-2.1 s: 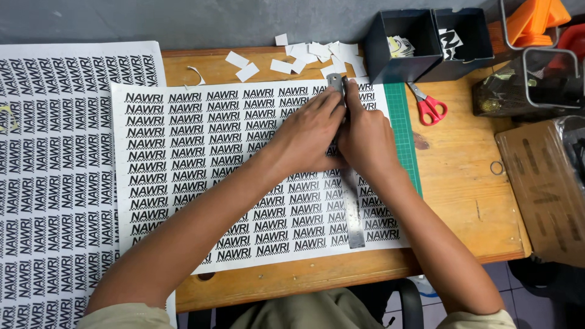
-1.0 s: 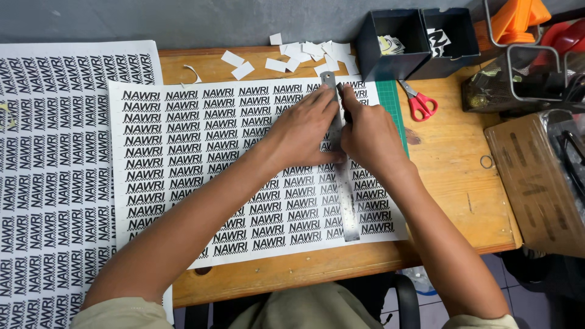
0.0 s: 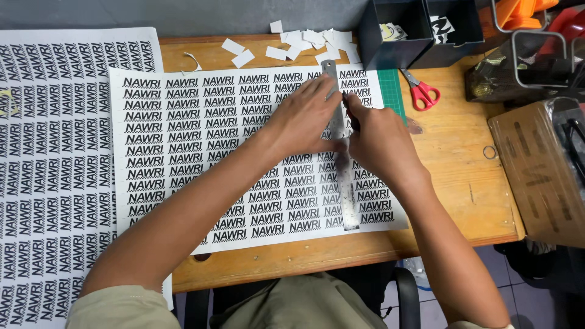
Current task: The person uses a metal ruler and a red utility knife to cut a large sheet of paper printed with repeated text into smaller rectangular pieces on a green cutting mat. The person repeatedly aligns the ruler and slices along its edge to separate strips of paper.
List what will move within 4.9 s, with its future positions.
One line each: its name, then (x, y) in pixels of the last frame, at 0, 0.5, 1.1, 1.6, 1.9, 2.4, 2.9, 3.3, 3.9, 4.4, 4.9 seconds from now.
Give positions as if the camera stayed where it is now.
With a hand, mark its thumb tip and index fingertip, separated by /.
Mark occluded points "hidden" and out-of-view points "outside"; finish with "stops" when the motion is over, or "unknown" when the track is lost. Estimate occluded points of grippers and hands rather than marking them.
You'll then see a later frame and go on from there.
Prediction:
red utility knife: (353, 117) (356, 138) (356, 156) (357, 155) (357, 155) (358, 155) (358, 155) (358, 166) (361, 180) (364, 193) (364, 193)
left hand: (352, 151)/(335, 101) (348, 151)/(334, 124) (349, 161)/(342, 136) (345, 166)/(342, 136) (348, 166)/(343, 137) (347, 165)/(343, 137) (350, 172)/(342, 138) (346, 169)/(342, 139) (348, 183)/(338, 149) (351, 183)/(342, 148) (360, 205)/(343, 152)
right hand: (358, 132)/(348, 100) (364, 153)/(350, 120) (365, 172)/(355, 134) (365, 172)/(356, 131) (364, 171)/(356, 131) (366, 172)/(357, 132) (367, 171)/(357, 132) (369, 184)/(357, 142) (370, 197)/(359, 157) (372, 210)/(361, 167) (372, 210)/(362, 168)

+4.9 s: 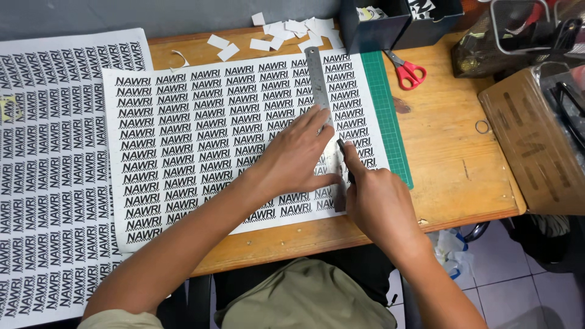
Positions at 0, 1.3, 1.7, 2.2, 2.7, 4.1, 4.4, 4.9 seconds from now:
red utility knife: (350, 172) (353, 170) (352, 170) (352, 169) (352, 170) (352, 170) (351, 171) (348, 184)
right hand: (358, 188)/(346, 148) (359, 184)/(348, 147) (359, 184)/(347, 147) (360, 183)/(347, 146) (360, 182)/(347, 146) (360, 185)/(347, 147) (360, 187)/(347, 146) (356, 204)/(347, 159)

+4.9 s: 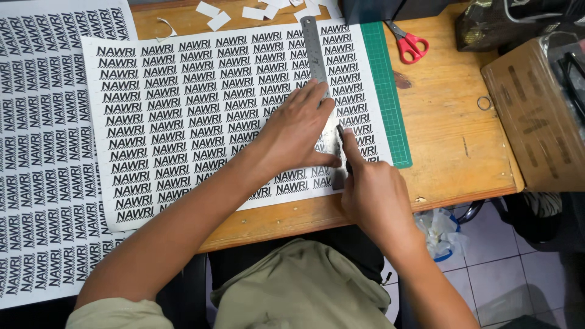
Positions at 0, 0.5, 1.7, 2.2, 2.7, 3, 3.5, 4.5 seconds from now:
metal ruler: (324, 104) (325, 105) (323, 104) (323, 104) (325, 107) (326, 109) (322, 108) (311, 96)
red utility knife: (347, 161) (352, 177) (352, 201) (353, 216) (357, 225) (382, 235) (390, 74) (379, 49)
left hand: (343, 169)/(328, 110) (337, 166)/(329, 128) (339, 176)/(332, 133) (340, 181)/(332, 135) (340, 181)/(333, 134) (340, 182)/(329, 132) (341, 161)/(330, 119) (329, 99)/(322, 61)
right hand: (355, 181)/(347, 135) (362, 195)/(350, 151) (364, 224)/(356, 173) (364, 244)/(358, 190) (371, 259)/(362, 205) (379, 258)/(388, 205) (370, 96)/(391, 91) (361, 78)/(373, 70)

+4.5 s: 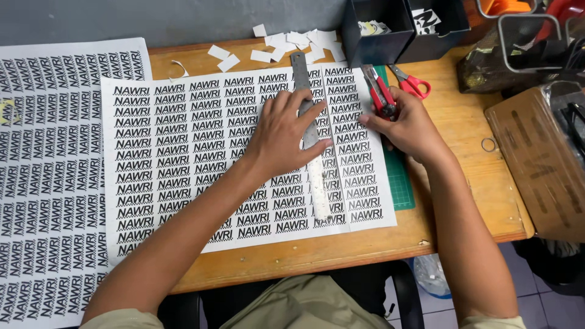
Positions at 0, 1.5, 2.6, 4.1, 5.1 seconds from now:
metal ruler: (311, 138) (297, 135) stops
red utility knife: (380, 93) (367, 102) (376, 92) (377, 91) (369, 95)
large NAWRI-printed sheet: (229, 160) (215, 161) stops
narrow NAWRI-printed paper strip: (356, 148) (332, 142) (328, 134) stops
left hand: (329, 140)/(323, 104) (308, 116)/(302, 100) (299, 104)/(300, 97) stops
right hand: (363, 119)/(375, 112) (347, 130)/(359, 117) (348, 117)/(365, 109) (351, 113)/(366, 109) (340, 125)/(360, 115)

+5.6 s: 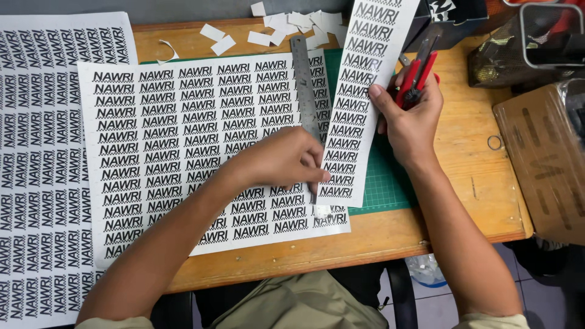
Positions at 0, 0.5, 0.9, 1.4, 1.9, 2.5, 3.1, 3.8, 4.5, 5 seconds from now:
metal ruler: (310, 126) (310, 126) (310, 126) (310, 126) (310, 126) (310, 126) (310, 126) (262, 143) stops
red utility knife: (418, 72) (407, 74) (407, 76) (419, 76) (411, 78) (392, 81) (382, 91) (345, 128) (346, 140) (346, 141)
large NAWRI-printed sheet: (212, 154) (212, 154) (212, 154) (212, 154) (212, 154) (212, 154) (207, 153) (168, 164) stops
narrow NAWRI-printed paper strip: (360, 93) (355, 70) (358, 58) (372, 57) (366, 56) (352, 70) (358, 80) (325, 117) (330, 132) (330, 131)
left hand: (321, 179)/(316, 183) (326, 162)/(321, 167) (329, 137)/(325, 143) (318, 117)/(323, 131) (321, 132)/(322, 136) (305, 97)/(309, 99) (285, 132)/(283, 86) (286, 120)/(253, 89) (274, 117)/(257, 81) (272, 117)/(261, 75)
right hand: (373, 85)/(397, 84) (360, 94)/(388, 87) (365, 90)/(391, 87) (367, 84)/(394, 85) (374, 88)/(399, 88) (368, 97)/(385, 97) (376, 117)/(388, 110) (343, 150)/(354, 144) (347, 164)/(356, 158) (345, 164)/(353, 159)

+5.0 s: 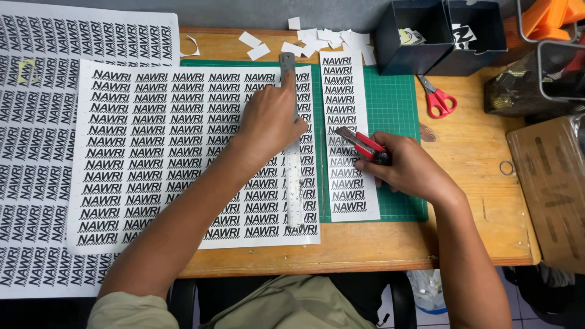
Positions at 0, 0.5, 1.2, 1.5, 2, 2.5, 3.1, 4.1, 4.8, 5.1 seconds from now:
metal ruler: (292, 143) (280, 144) (344, 148) (349, 158) (351, 156) (353, 152) (353, 144) stops
red utility knife: (364, 146) (365, 147) (367, 147) (368, 152) (375, 126) (376, 134) (386, 117) (392, 114) stops
narrow NAWRI-printed paper strip: (349, 135) (350, 136) (346, 139) (344, 139) (344, 140) (351, 159) (352, 150) stops
left hand: (295, 118)/(287, 77) (285, 111)/(292, 69) (335, 126)/(346, 107) (346, 149)/(364, 114) (357, 160)/(356, 109) (358, 154)/(354, 105) (360, 152)/(352, 104) (361, 149)/(353, 100) (365, 153)/(353, 104) (364, 153)/(352, 104)
right hand: (362, 168)/(370, 165) (364, 169)/(370, 165) (364, 171)/(373, 166) (366, 176)/(374, 172) (361, 150)/(373, 147) (365, 162)/(376, 158) (365, 142)/(377, 137) (369, 142)/(385, 135) stops

